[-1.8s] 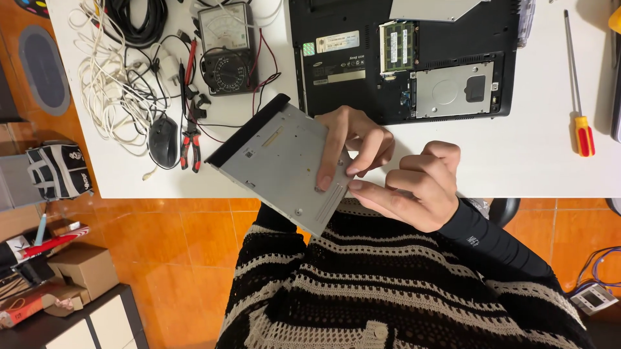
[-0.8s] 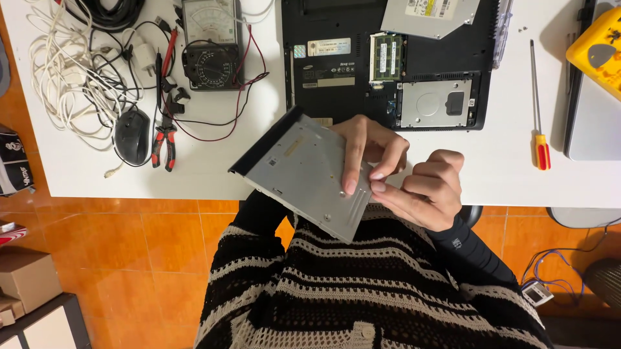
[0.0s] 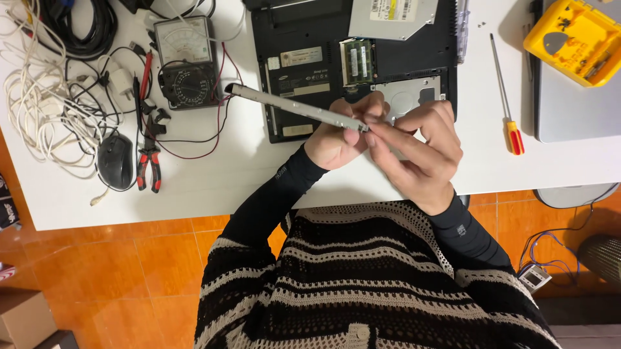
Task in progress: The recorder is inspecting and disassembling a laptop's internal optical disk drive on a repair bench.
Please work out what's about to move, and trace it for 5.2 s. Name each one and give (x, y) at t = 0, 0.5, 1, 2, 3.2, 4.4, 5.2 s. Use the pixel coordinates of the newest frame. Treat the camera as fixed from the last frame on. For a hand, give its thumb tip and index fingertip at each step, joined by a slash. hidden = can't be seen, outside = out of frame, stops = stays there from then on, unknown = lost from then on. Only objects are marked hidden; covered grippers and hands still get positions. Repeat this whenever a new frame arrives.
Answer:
slim optical disk drive: (297, 108) (323, 76) (360, 65) (403, 60) (363, 124) (368, 124) (353, 112)
small metal mounting bracket: hidden hidden hidden hidden (416, 156) (415, 155) (408, 145)
left hand: (348, 140)/(346, 137) (363, 115)/(377, 93) (380, 121)/(383, 86) (357, 97)/(370, 87) (352, 89)/(343, 82) (360, 106)/(335, 83) (350, 97)/(330, 76)
right hand: (366, 139)/(375, 123) (377, 121)/(387, 102) (396, 117)/(403, 104) (451, 99)/(448, 96) (409, 157)/(432, 147) (403, 163)/(430, 147) (417, 154)/(436, 140)

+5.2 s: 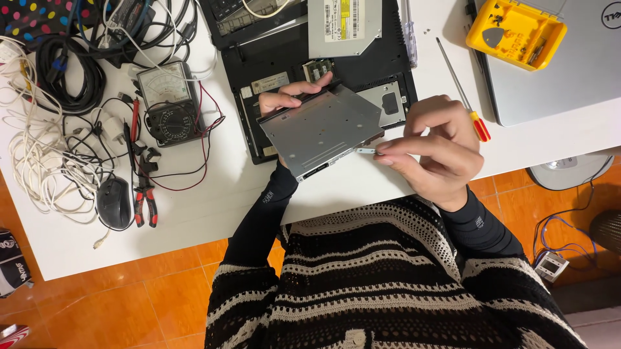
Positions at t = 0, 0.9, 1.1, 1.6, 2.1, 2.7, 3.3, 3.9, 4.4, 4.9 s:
slim optical disk drive: (321, 131) (334, 133) (335, 130) (343, 102) (324, 109) (320, 112) (319, 112) (320, 116) (294, 109) (282, 99)
small metal mounting bracket: (366, 150) (392, 152) (386, 154) (385, 117) (383, 116) (355, 135) (353, 137) (358, 142) (428, 125) (448, 88)
left hand: (315, 118)/(296, 104) (292, 135)/(285, 127) (299, 130)/(292, 126) (306, 99)/(298, 95) (296, 100)/(276, 98) (304, 95)/(281, 93) (303, 94)/(282, 93) (295, 94)/(279, 96) (269, 92)/(261, 93) (255, 86)/(250, 90)
right hand: (376, 158)/(388, 142) (417, 142)/(423, 134) (412, 145)/(418, 136) (413, 111)/(416, 105) (399, 106)/(404, 101) (366, 126)/(371, 122) (365, 129)/(369, 120) (365, 137)/(374, 130) (431, 122)/(445, 122) (455, 97)/(458, 95)

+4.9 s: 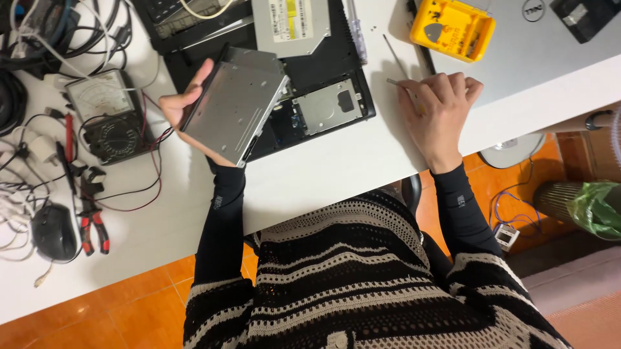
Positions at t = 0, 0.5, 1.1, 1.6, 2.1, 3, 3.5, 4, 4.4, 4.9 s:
slim optical disk drive: (236, 105) (258, 93) (313, 96) (308, 151) (312, 164) (306, 157) (311, 164) (316, 165) stops
small metal mounting bracket: (394, 82) (373, 102) stops
left hand: (204, 93)/(199, 97) (239, 89)/(220, 93) (298, 144)/(301, 117) (254, 136)/(302, 122) (273, 155)/(315, 142) (246, 129)/(319, 113) (259, 147)/(311, 140) (276, 141)/(324, 134) (289, 152)/(328, 145) (295, 148)/(329, 147)
right hand: (404, 91)/(405, 89) (398, 92)/(402, 82) (347, 69)/(337, 51) (326, 119)/(318, 105) (314, 152)/(317, 136) (328, 124)/(325, 108) (326, 127)/(324, 115) (325, 138)/(325, 122) (319, 146)/(316, 133) (318, 135)/(315, 126)

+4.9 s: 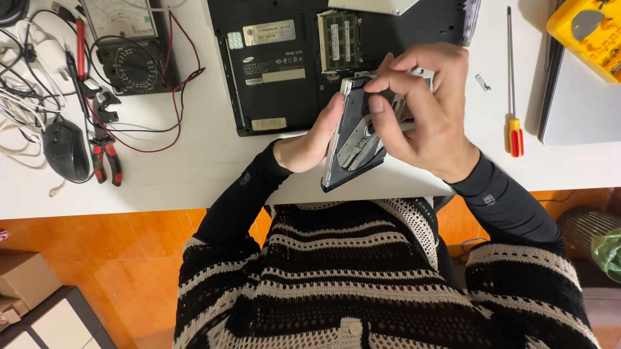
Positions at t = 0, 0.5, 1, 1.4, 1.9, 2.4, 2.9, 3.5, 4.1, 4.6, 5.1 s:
slim optical disk drive: (357, 134) (357, 134) (316, 96) (281, 85) (305, 78) (294, 79) (283, 97) (292, 115) (300, 122) (278, 86) (334, 55)
left hand: (336, 96)/(377, 101) (340, 99)/(381, 104) (234, 81)/(338, 27) (186, 83)/outside (216, 61)/(333, 19) (189, 79)/outside (198, 132)/(273, 0) (257, 68)/(330, 46) (216, 181)/(289, 38) (187, 113)/outside (241, 49)/outside
right hand: (375, 96)/(377, 84) (387, 94)/(384, 86) (411, 74)/(428, 47) (363, 128)/(352, 102) (372, 118)/(351, 133) (363, 129)/(347, 131) (360, 135)/(343, 132) (371, 125)/(356, 136) (370, 127)/(351, 132) (378, 109)/(367, 96) (411, 72)/(390, 68)

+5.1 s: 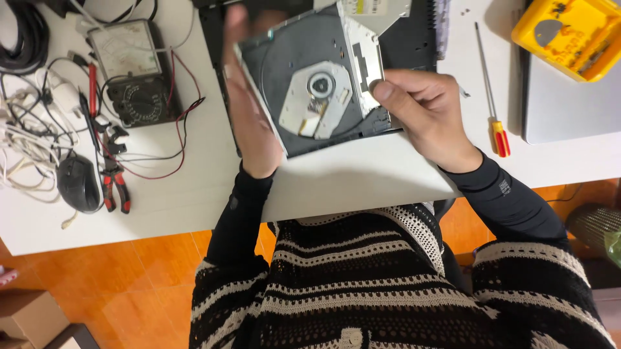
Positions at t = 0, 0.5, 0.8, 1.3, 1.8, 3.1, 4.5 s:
slim optical disk drive: (312, 81) (331, 67) (367, 114) (361, 116) (351, 124) (346, 113) (349, 58)
left hand: (227, 83)/(252, 18) (361, 130)/(355, 100) (337, 147)/(332, 121) (326, 97)/(306, 63) (318, 88)/(307, 65) (313, 94)/(303, 77) (311, 111)/(301, 55)
right hand: (384, 90)/(366, 89) (378, 88)/(381, 88) (375, 123)/(404, 81) (373, 99)/(381, 91) (365, 118)/(370, 110) (373, 123)/(377, 109) (401, 85)/(393, 77)

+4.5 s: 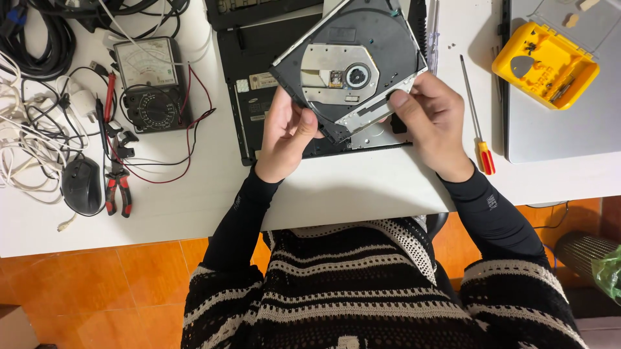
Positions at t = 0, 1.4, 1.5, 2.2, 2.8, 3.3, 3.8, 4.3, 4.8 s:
slim optical disk drive: (349, 70) (345, 88) (343, 91) (346, 109) (338, 117) (344, 123) (337, 128) (350, 124) (353, 106)
left hand: (313, 115)/(305, 66) (301, 90)/(293, 55) (308, 97)/(296, 58) (320, 99)/(306, 81) (343, 115)/(305, 100) (348, 126)/(309, 111) (350, 126)/(317, 114) (314, 118)/(315, 85) (304, 95)/(313, 78)
right hand: (396, 96)/(388, 89) (377, 116)/(375, 91) (375, 119)/(374, 102) (376, 126)/(388, 128) (368, 126)/(363, 107) (357, 133)/(358, 105) (355, 127)/(350, 116) (391, 97)/(385, 91) (400, 87)/(389, 86)

